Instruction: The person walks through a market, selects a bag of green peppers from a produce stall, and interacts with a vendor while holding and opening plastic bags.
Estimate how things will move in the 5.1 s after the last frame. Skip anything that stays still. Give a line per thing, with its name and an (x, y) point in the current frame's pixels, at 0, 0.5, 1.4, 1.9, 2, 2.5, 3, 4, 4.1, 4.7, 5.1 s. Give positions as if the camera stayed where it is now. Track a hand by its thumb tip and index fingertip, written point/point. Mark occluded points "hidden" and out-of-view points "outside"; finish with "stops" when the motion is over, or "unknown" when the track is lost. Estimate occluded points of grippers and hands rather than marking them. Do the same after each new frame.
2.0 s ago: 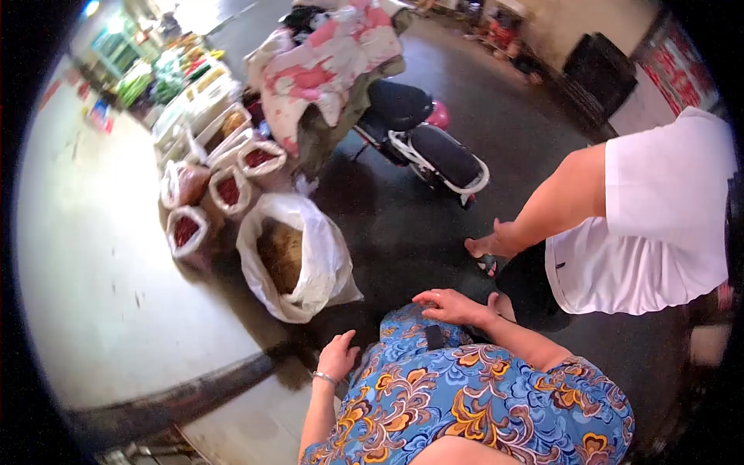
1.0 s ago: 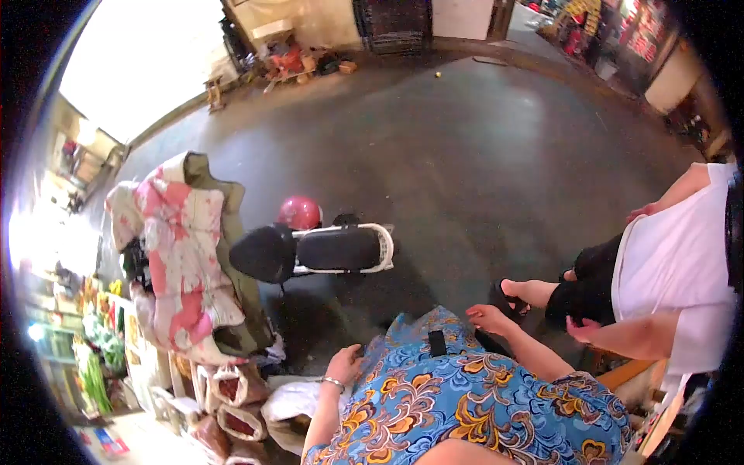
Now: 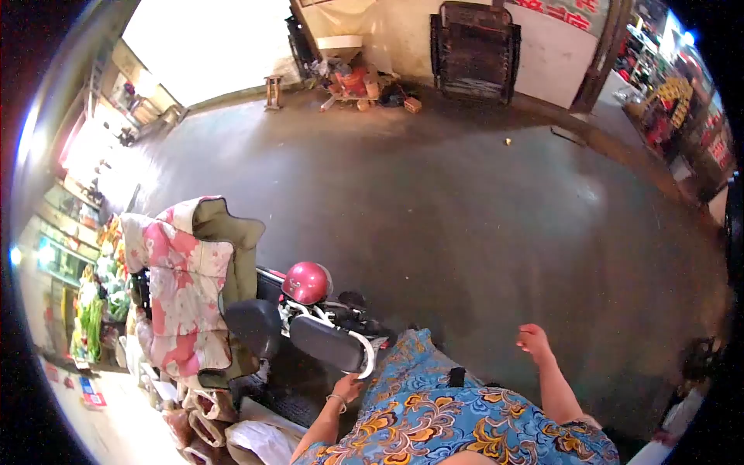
left hand: (362, 386)/(358, 377) (363, 329)/(365, 325) (317, 257)/(320, 259) (242, 205)/(243, 210) (236, 194)/(238, 198) (217, 184)/(217, 188) (207, 213)/(210, 217) (163, 226)/(164, 228) (159, 229)/(160, 230) (133, 243)/(135, 245) (131, 241)/(132, 242)
right hand: (521, 336)/(521, 330) (472, 275)/(469, 272) (364, 126)/(363, 126) (306, 152)/(308, 154) (304, 144)/(306, 147) (251, 119)/(250, 120) (209, 158)/(211, 161) (167, 182)/(168, 184) (159, 189)/(160, 190) (152, 207)/(154, 208) (146, 210)/(148, 211)

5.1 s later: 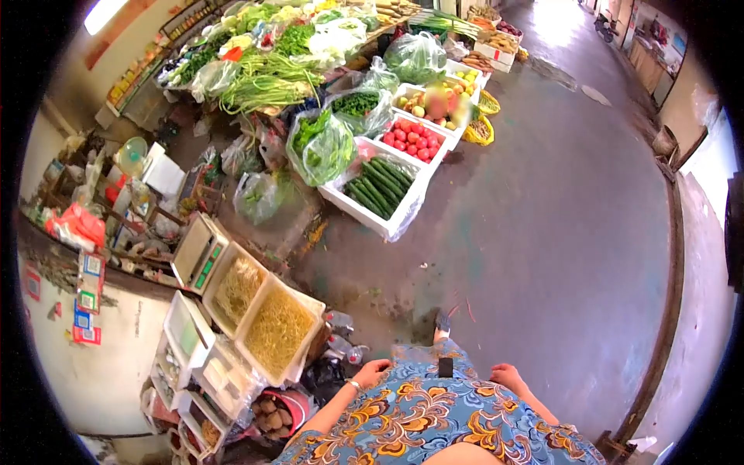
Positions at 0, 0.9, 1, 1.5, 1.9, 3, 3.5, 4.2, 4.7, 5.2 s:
open translucent bag of small green peppers: (356, 108) (356, 108) (356, 108) (356, 108) (356, 108) (348, 86) (371, 44) (416, 98) (394, 108) (396, 90)
left hand: (390, 370)/(392, 365) (375, 242)/(378, 238) (370, 232)/(373, 226) (392, 229)/(389, 226) (424, 197)/(421, 199) (428, 183)/(422, 190) (394, 167)/(388, 171) (369, 157)/(371, 158) (337, 119)/(346, 122) (359, 59)/(369, 60)
right hand: (492, 371)/(491, 369) (461, 222)/(460, 224) (458, 206)/(458, 207) (438, 163)/(439, 166) (388, 100)/(390, 106) (357, 66)/(360, 68) (376, 6)/(378, 8) (426, 25)/(427, 33) (414, 56)/(417, 57) (421, 58)/(424, 61)

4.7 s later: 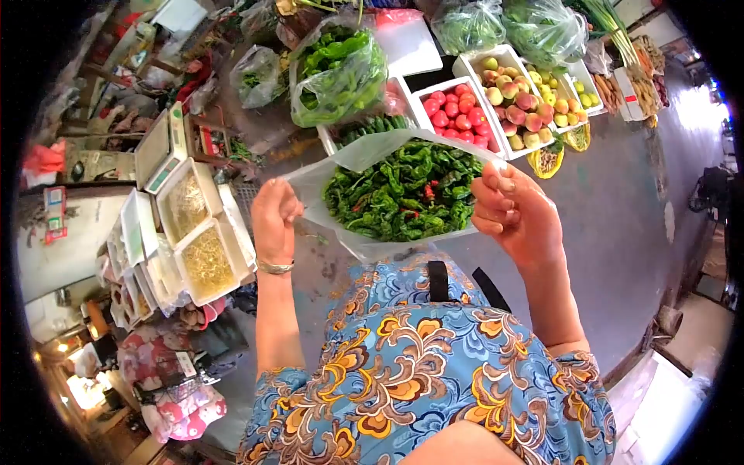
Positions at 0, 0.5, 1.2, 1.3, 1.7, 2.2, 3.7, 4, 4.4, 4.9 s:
open translucent bag of small green peppers: (398, 194) (395, 208) (346, 211) (329, 206) (269, 207) (235, 162) (215, 33) (217, 33) (208, 33) (170, 30)
left hand: (277, 180)/(287, 197) (285, 191)/(324, 194) (246, 224)/(259, 223) (229, 226)/(240, 224) (180, 229)/(188, 226) (162, 190)/(165, 189) (163, 25)/(163, 28) (170, 15)/(170, 19) (167, 16)/(169, 20) (133, 23)/(135, 23)
right hand: (500, 179)/(503, 185) (512, 190)/(512, 196) (408, 185)/(408, 189) (374, 189)/(378, 193) (282, 202)/(289, 205) (212, 167)/(223, 165) (183, 10)/(188, 11) (191, 5)/(195, 10) (182, 5)/(183, 9) (140, 14)/(140, 19)

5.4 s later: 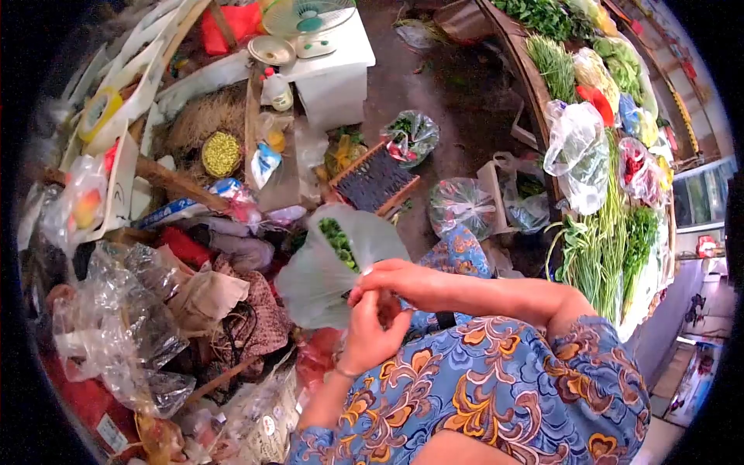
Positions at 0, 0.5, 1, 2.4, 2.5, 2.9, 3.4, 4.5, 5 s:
open translucent bag of small green peppers: (337, 267) (350, 261) (389, 186) (494, 137) stops
smaller clear bag of green and red chilies: (409, 137) (409, 137) (409, 137) (409, 137) (409, 137) (409, 137) (408, 139) (421, 159) (421, 159)
left hand: (407, 308)/(392, 292) (394, 305)/(375, 292) (444, 151)/(428, 127) (430, 173)/(421, 172) (429, 186)/(421, 186) (387, 282)/(381, 283) (382, 280)/(377, 279) (331, 266)/(329, 269) (298, 287)/(298, 288)
right hand: (361, 282)/(357, 297) (346, 289)/(353, 294) (421, 117)/(418, 127) (490, 129)/(500, 127) (462, 131)/(469, 126) (418, 130)/(423, 128) (404, 144)/(407, 145) (440, 162)/(448, 152) (464, 206)/(475, 202)

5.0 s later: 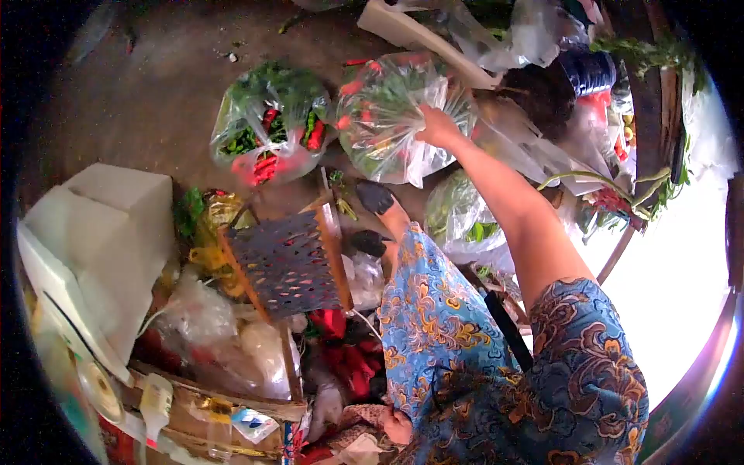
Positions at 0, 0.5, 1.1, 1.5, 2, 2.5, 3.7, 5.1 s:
large knotted clear bag of green and red peppers: (401, 116) (423, 151) (559, 302) (570, 326) (584, 327) (614, 333) (593, 304) hidden
left hand: (393, 412)/(391, 407) (376, 415)/(371, 409) (348, 398)/(346, 390) (368, 373)/(366, 362) (407, 331)/(404, 317) (565, 284)/(558, 272) (628, 213)/(653, 185) unknown
right hand: (415, 133)/(421, 103) (459, 202)/(459, 197) (582, 381)/(574, 376) (582, 392)/(573, 389) (593, 392)/(584, 388) (611, 400)/(606, 397) (611, 333)/(605, 336) unknown

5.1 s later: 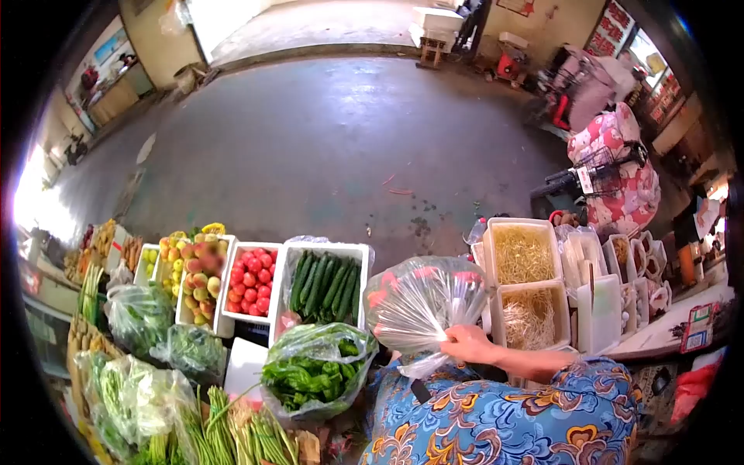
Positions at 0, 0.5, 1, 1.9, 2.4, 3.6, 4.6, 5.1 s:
large knotted clear bag of green and red peppers: hidden hidden (374, 271) (356, 269) (268, 278) (214, 345) (233, 342) (218, 342)

